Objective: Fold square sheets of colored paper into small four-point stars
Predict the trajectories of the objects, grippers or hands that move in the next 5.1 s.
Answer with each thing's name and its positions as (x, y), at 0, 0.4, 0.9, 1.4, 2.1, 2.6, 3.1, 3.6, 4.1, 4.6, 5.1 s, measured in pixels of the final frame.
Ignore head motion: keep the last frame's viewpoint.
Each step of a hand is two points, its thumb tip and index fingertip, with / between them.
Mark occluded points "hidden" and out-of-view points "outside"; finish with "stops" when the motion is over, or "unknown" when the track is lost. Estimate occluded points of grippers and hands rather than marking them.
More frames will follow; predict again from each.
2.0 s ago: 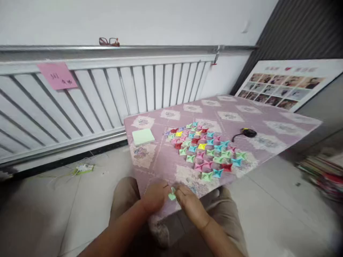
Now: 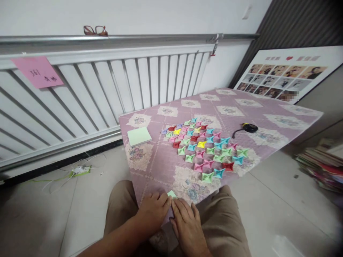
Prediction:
left hand: (166, 210)/(171, 198) (163, 208)/(166, 196) (164, 204)/(166, 200) (167, 203)/(166, 200) (168, 205)/(167, 201) (169, 203)/(167, 200) (168, 204)/(167, 200) (169, 203)/(167, 199) (169, 200)/(168, 199) (167, 196)/(169, 198) (166, 195)/(167, 193)
right hand: (177, 215)/(170, 201) (173, 219)/(170, 204) (176, 208)/(170, 197) (173, 203)/(170, 198) (173, 204)/(170, 199) (173, 206)/(170, 200) (174, 203)/(170, 200) (174, 205)/(170, 199) (175, 202)/(171, 200) (175, 197)/(173, 201) (175, 196)/(175, 199)

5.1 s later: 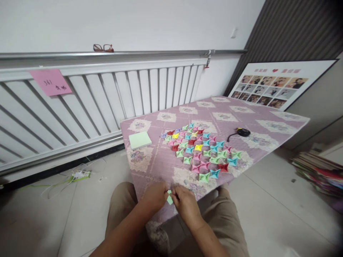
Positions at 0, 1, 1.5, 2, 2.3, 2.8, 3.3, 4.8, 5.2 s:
left hand: (166, 193)/(166, 191) (168, 203)/(168, 198) (168, 199)/(168, 200) (165, 195)/(166, 199) (166, 197)/(167, 201) (166, 197)/(167, 200) (167, 199)/(170, 198) (164, 192)/(164, 196) (165, 191)/(163, 195)
right hand: (174, 194)/(173, 197) (173, 201)/(170, 197) (172, 202)/(170, 200) (174, 200)/(172, 198) (173, 198)/(171, 197) (173, 198)/(170, 197) (172, 199)/(169, 195) (173, 194)/(174, 196) (173, 192)/(175, 195)

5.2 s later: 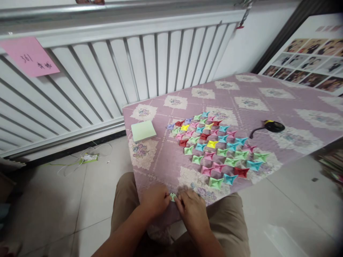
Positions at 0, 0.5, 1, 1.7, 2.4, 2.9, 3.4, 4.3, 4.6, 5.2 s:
left hand: (169, 196)/(166, 198) (169, 197)/(166, 197) (173, 200)/(169, 196) (169, 198)/(168, 197) (168, 199)/(166, 198) (169, 199)/(170, 198) (163, 189)/(165, 192) (164, 195)/(168, 192) (163, 196)/(168, 196) (162, 198)/(168, 192)
right hand: (178, 197)/(180, 201) (177, 196)/(180, 199) (178, 198)/(180, 200) (182, 200)/(182, 201) (183, 197)/(181, 197) (180, 199)/(177, 200) (178, 193)/(180, 201) (183, 196)/(183, 199) (185, 198)/(181, 192) (173, 194)/(167, 189)

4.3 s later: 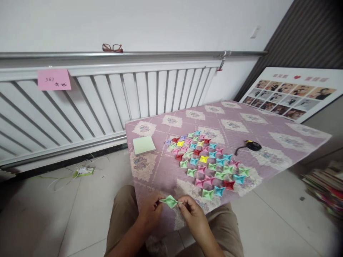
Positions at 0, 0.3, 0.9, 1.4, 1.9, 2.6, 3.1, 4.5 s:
light green folded paper star: (170, 201) (169, 205) (165, 204) (169, 205) (170, 204) (169, 177) stops
left hand: (162, 203)/(166, 200) (161, 206)/(165, 206) (160, 207)/(165, 202) (160, 209)/(165, 201) (161, 205)/(164, 207) (161, 181)/(164, 182) stops
right hand: (179, 202)/(179, 205) (180, 206)/(177, 201) (170, 203)/(165, 199) (181, 204)/(177, 203) (185, 195)/(179, 192) (181, 187)/(178, 187) (182, 187)/(178, 187) (173, 180)/(169, 181)

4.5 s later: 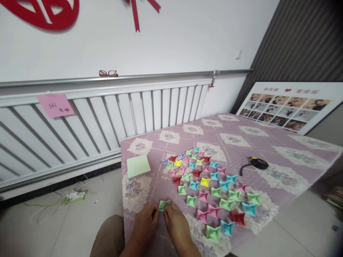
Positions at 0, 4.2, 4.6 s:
light green folded paper star: (163, 206) (203, 148) (203, 148)
left hand: (156, 211)/(158, 210) (135, 172)/(138, 172) (136, 168)/(135, 171)

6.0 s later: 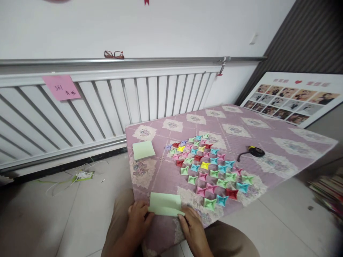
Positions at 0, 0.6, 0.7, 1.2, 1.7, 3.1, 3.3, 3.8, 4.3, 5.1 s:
left hand: (151, 211)/(152, 213) (153, 203)/(150, 207) (153, 203)/(150, 207) (153, 201)/(150, 207) (153, 202)/(155, 195) (139, 216)/(151, 212) (140, 215)/(151, 212) (151, 212)/(155, 207) (157, 229)/(158, 230) (155, 218)/(156, 222)
right hand: (179, 214)/(177, 216) (178, 204)/(182, 195) (178, 203)/(182, 195) (178, 203)/(181, 197) (179, 204)/(181, 196) (184, 229)/(181, 217) (181, 224)/(177, 216) (161, 211)/(160, 212) (169, 219)/(164, 220) (174, 219)/(172, 220)

